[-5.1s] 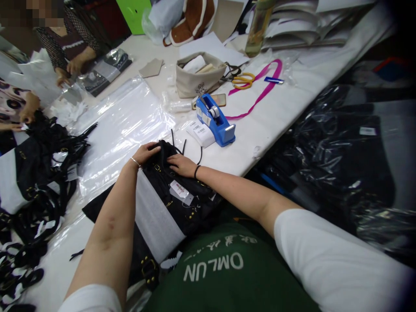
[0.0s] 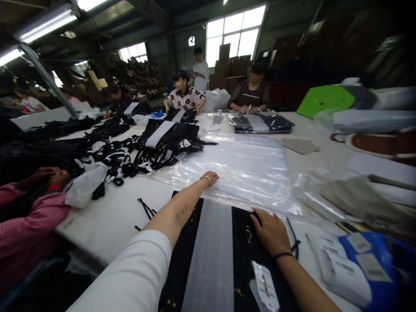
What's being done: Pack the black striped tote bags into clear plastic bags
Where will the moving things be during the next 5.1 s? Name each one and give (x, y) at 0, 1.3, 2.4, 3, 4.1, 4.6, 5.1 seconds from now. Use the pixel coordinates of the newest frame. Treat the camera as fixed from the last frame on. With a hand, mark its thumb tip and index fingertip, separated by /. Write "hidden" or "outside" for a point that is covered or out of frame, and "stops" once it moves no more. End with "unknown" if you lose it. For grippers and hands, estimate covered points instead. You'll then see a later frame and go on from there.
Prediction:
clear plastic bag: (228, 169) (232, 174) (226, 184) (225, 172) (224, 181) (225, 187) (222, 202)
left hand: (221, 179)/(217, 178) (222, 171)/(224, 179) (190, 193)/(189, 195) (175, 180)/(179, 181) (170, 189)/(173, 196) (168, 195)/(168, 210) (162, 226)/(164, 224)
right hand: (254, 217)/(254, 209) (260, 221)/(264, 231) (306, 216)/(299, 215) (302, 210)/(286, 201) (297, 222)/(283, 221) unknown

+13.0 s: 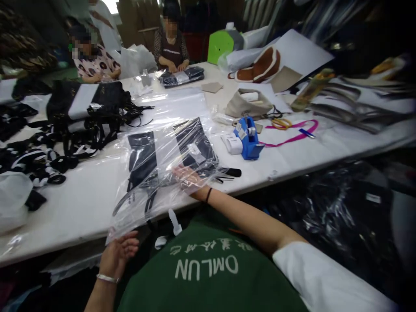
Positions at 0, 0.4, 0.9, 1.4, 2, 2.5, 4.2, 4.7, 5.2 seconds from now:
black tote bag with pale stripe: (168, 156) (169, 155) (165, 151) (169, 149) (168, 147) (172, 149) hidden (171, 148) (171, 147)
clear plastic bag: (166, 169) (167, 171) (174, 165) (180, 168) (177, 166) (175, 161) (172, 173) (171, 174) (169, 177)
left hand: (124, 226)/(137, 233) (196, 185)/(202, 178) (194, 166)/(195, 157) (171, 172)/(172, 163) (152, 198)/(141, 185) (133, 215)/(103, 206) (127, 224)/(121, 212) (133, 231)/(126, 214) (146, 218)/(156, 217)
right hand: (181, 184)/(174, 171) (226, 174)/(230, 164) (251, 175)/(245, 165) (258, 185)/(256, 179) (210, 215)/(200, 209) (162, 174)/(159, 165) unknown

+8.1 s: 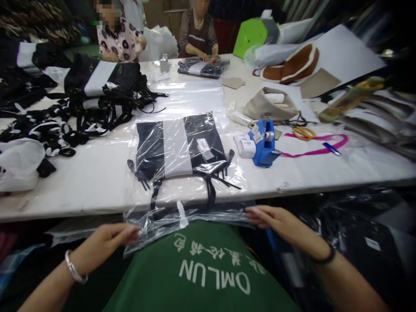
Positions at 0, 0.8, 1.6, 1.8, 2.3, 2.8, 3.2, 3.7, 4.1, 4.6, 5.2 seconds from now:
clear plastic bag: (182, 178) (177, 168) stops
white barcode label sheet: (245, 146) (245, 146) (184, 177) (186, 184) (197, 182) (197, 198) (244, 143) (241, 147) stops
small white barcode sticker: hidden hidden hidden hidden hidden (193, 183) (185, 174) (194, 192) (190, 182) (163, 131) (159, 138)
left hand: (135, 215)/(140, 212) (152, 165)/(154, 159) (188, 173)/(191, 187) (185, 178)/(189, 184) (194, 190)/(194, 183) (187, 189)/(189, 187) (184, 177)/(182, 178) (192, 190)/(189, 200) (181, 182)/(186, 191) (158, 146)/(156, 139) (159, 146)/(154, 137)
right hand: (248, 211)/(245, 209) (222, 152)/(222, 144) (191, 186)/(186, 171) (196, 189)/(194, 177) (202, 189)/(200, 189) (202, 192)/(198, 192) (248, 147)/(250, 141) (195, 185)/(193, 186) (194, 176)/(195, 178) (162, 129)/(165, 132) (158, 136)/(159, 138)

